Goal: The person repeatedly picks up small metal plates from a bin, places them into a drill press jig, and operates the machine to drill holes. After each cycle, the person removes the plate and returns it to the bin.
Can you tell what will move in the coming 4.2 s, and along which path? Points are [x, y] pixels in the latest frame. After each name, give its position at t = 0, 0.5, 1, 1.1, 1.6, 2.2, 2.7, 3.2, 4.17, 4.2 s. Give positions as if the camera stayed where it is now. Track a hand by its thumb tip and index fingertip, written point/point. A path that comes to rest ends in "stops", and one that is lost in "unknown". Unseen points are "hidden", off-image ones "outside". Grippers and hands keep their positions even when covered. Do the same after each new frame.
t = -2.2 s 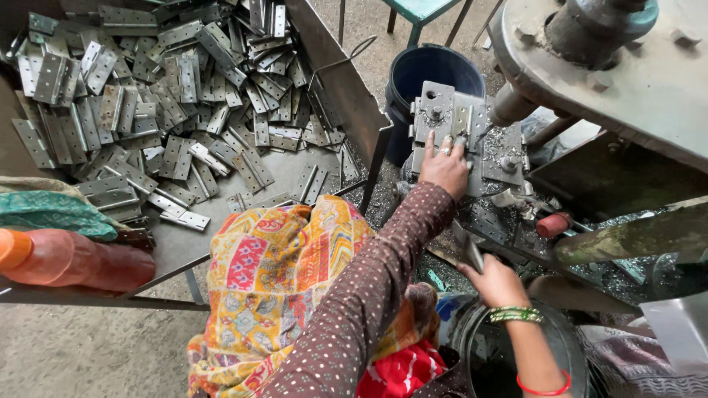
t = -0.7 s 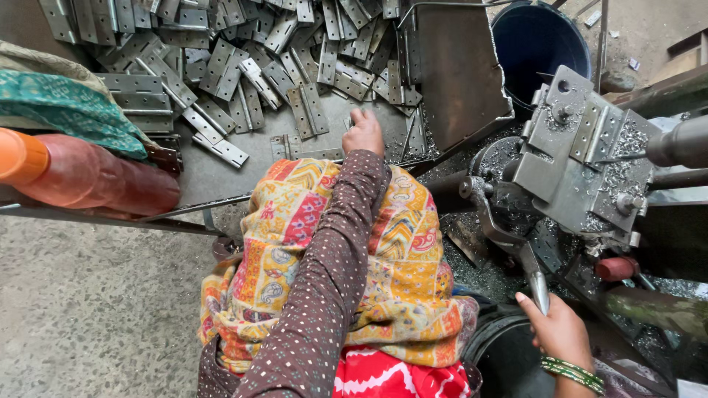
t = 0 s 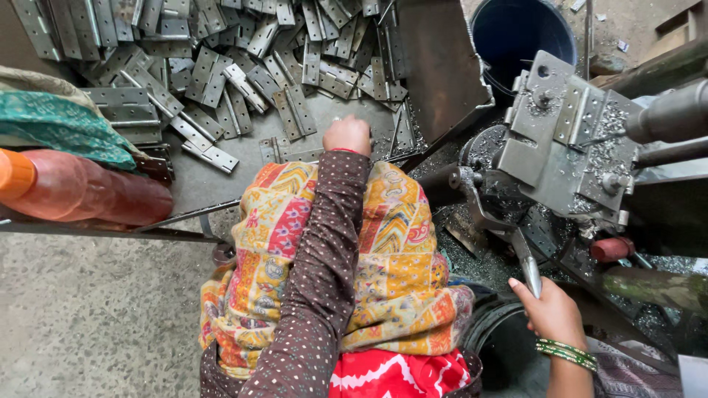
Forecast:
drill press lever handle: [529, 271] [514, 265] [520, 255] [520, 255] [488, 265] [501, 263] [497, 264] [493, 268] [526, 269] [525, 267]
steel hinge plate: [418, 122] [515, 124] [549, 186] [553, 176] [556, 161] [562, 146] [568, 127] [573, 114] [540, 145] [543, 145]
left hand: [360, 134]/[360, 133] [490, 140]/[507, 109] [546, 222]/[528, 192] [549, 200]/[531, 177] [541, 184]/[532, 173] [542, 177]/[532, 176] [547, 170]/[529, 170] [549, 157]/[534, 162] [528, 174]/[538, 159] [525, 166]/[537, 148]
right hand: [511, 281]/[525, 298] [501, 276]/[520, 287] [505, 265]/[523, 271] [505, 264]/[525, 273] [476, 275]/[491, 283] [482, 276]/[496, 287] [481, 278]/[492, 286] [480, 278]/[492, 290] [538, 272]/[551, 268] [538, 272]/[551, 268]

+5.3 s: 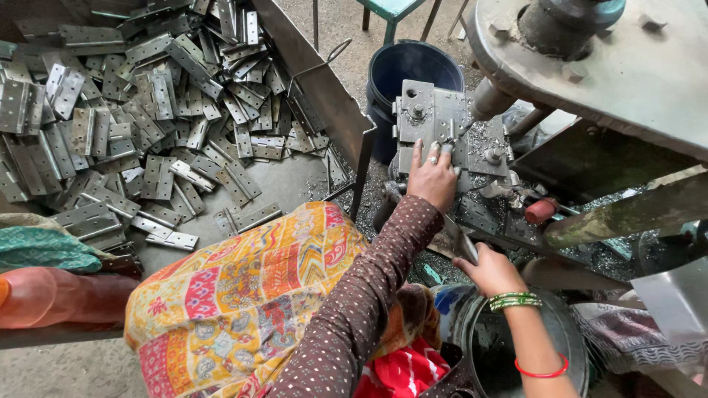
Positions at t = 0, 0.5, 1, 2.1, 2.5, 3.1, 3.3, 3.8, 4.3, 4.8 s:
steel hinge plate: [451, 138] [450, 126] [452, 116] [449, 107] stops
steel hinge plate: [260, 217] [260, 217] [260, 217] [263, 192] [276, 192] [271, 191] [277, 197] [432, 150] [450, 151] [452, 138]
left hand: [449, 175]/[444, 179] [448, 166]/[442, 171] [448, 162]/[441, 171] [255, 192]/[247, 187] [277, 195]/[278, 194] [273, 191]/[265, 186] [279, 194]/[283, 191] [429, 170]/[416, 138] [454, 179]/[442, 167] [450, 167]/[445, 159]
right hand: [457, 263]/[478, 261] [458, 261]/[478, 264] [456, 263]/[477, 264] [468, 257]/[487, 268] [468, 257]/[487, 271] [467, 259]/[487, 273] [462, 260]/[481, 273] [455, 262]/[478, 268] stops

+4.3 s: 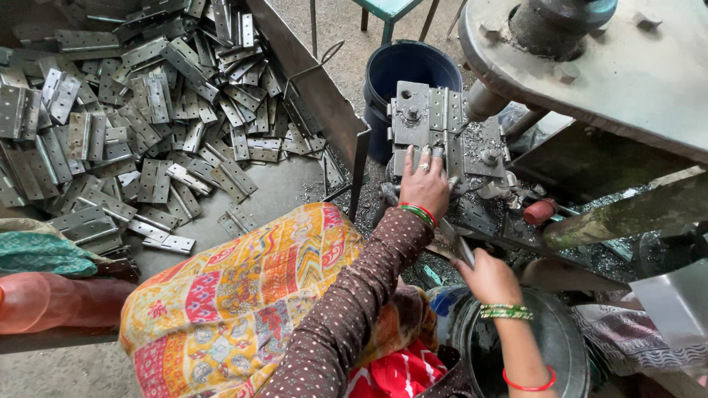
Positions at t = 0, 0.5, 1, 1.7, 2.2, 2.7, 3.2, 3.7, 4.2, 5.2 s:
drill press lever handle: [461, 248] [465, 246] [468, 244] [455, 262] [463, 243] [465, 247] [466, 248] [466, 249] [455, 254] [453, 260]
steel hinge plate: [445, 153] [447, 139] [445, 126] [448, 113] [448, 164] [446, 169] [429, 149] [446, 154] [441, 144] [446, 126]
left hand: [450, 180]/[438, 169] [446, 169]/[441, 161] [444, 161]/[439, 158] [449, 151]/[442, 149] [449, 196]/[444, 180] [437, 169]/[434, 156] [436, 168]/[424, 149] [461, 175]/[441, 157] [448, 175]/[441, 165] [444, 168]/[438, 161]
right hand: [453, 262]/[475, 268] [455, 262]/[477, 267] [460, 261]/[480, 271] [447, 273]/[468, 283] [469, 243]/[483, 237] [476, 242]/[491, 235] [476, 245]/[489, 237] [475, 247]/[486, 241] [445, 274]/[464, 275] [445, 273]/[460, 273]

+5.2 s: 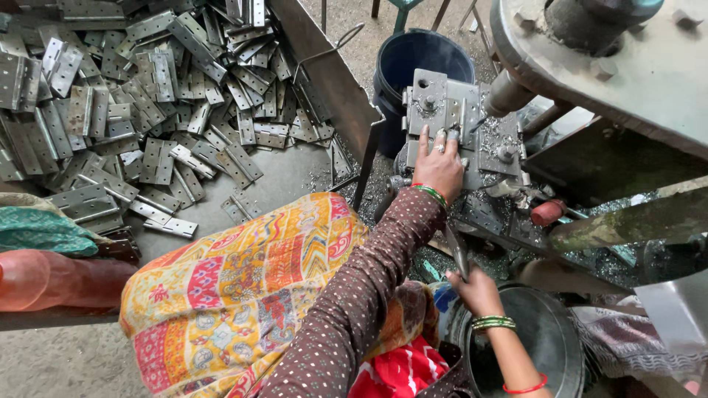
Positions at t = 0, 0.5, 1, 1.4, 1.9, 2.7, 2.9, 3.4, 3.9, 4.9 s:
drill press lever handle: [458, 256] [461, 251] [486, 240] [485, 239] [469, 245] [475, 239] [476, 239] [467, 252] stops
steel hinge plate: [462, 119] [462, 105] [462, 105] [462, 105] [462, 105] [462, 105] [462, 105] [462, 105] [462, 105] hidden
steel hinge plate: [240, 208] [240, 208] [220, 192] [221, 189] [400, 124] [458, 174] [461, 153] [462, 146] [461, 143] [459, 121]
left hand: [456, 163]/[450, 155] [460, 166]/[455, 160] [239, 186]/[233, 174] [253, 194]/[254, 196] [395, 144]/[401, 119] [461, 198]/[454, 174] [471, 177]/[456, 158] [466, 174]/[456, 159] [461, 176]/[453, 170] [458, 161]/[453, 160]
right hand: [450, 269]/[464, 270] [455, 270]/[472, 273] [477, 253]/[494, 263] [474, 253]/[490, 262] [461, 258]/[481, 265] [464, 251]/[490, 256] [466, 252]/[491, 257] [455, 266]/[476, 266] [449, 270]/[464, 270] [452, 272]/[472, 281]

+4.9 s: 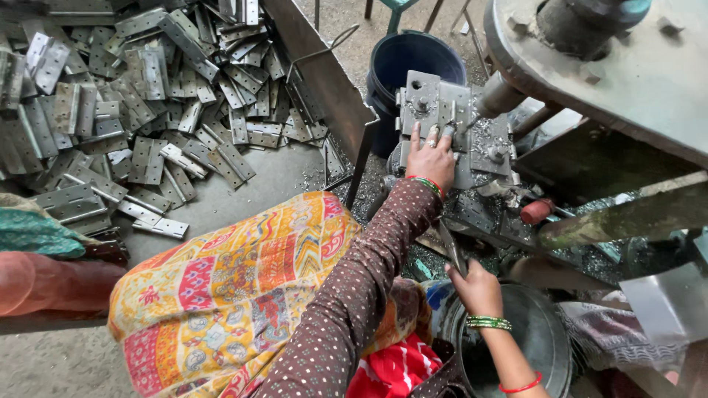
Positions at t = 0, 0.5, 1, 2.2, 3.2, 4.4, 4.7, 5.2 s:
drill press lever handle: [454, 252] [451, 255] [450, 259] [461, 234] [453, 255] [464, 246] [450, 257] [450, 256]
steel hinge plate: [451, 122] [455, 119] [456, 108] [419, 137] [452, 146] [453, 122] [454, 121] [457, 108]
left hand: [451, 161]/[445, 160] [455, 156]/[448, 153] [457, 146]/[450, 143] [442, 163]/[436, 137] [453, 170]/[446, 153] [451, 164]/[446, 159] [450, 165]/[445, 160] [458, 152]/[453, 149]
right hand: [445, 270]/[464, 279] [444, 267]/[459, 274] [441, 270]/[456, 279] [466, 244]/[475, 243] [440, 271]/[457, 268] [455, 262]/[474, 265] [439, 273]/[456, 275] [444, 268]/[460, 272]

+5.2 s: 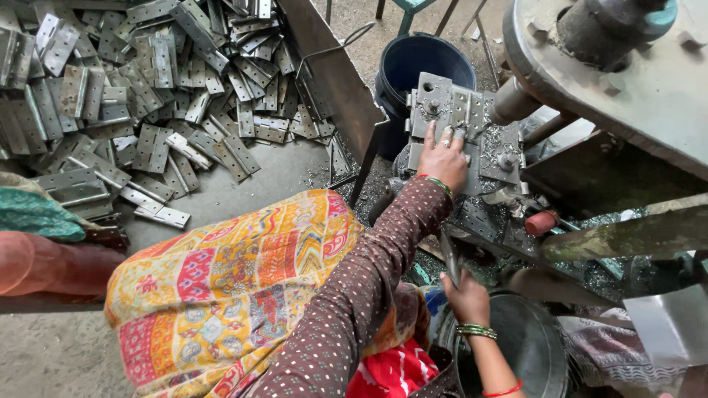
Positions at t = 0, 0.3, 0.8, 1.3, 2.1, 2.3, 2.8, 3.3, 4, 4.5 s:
drill press lever handle: [450, 262] [468, 255] [499, 244] [483, 247] [462, 245] [468, 244] [451, 262] [451, 262] [456, 255] [451, 259]
steel hinge plate: [238, 158] [238, 158] [228, 139] [264, 156] [447, 165] [458, 168] [462, 153] [463, 140] [462, 127] [464, 113]
left hand: [466, 158]/[460, 154] [405, 163]/[408, 144] [239, 146]/[229, 136] [261, 156]/[239, 143] [449, 195]/[432, 164] [454, 201]/[448, 181] [465, 183]/[450, 162] [460, 167]/[453, 155] [462, 167]/[453, 165] [460, 151]/[455, 148]
right hand: [444, 274]/[459, 278] [461, 271]/[478, 280] [476, 260]/[489, 258] [472, 262]/[489, 273] [452, 258]/[475, 267] [455, 253]/[479, 263] [442, 277]/[456, 281] [442, 272]/[457, 280] [444, 272]/[461, 270] [438, 275]/[455, 282]

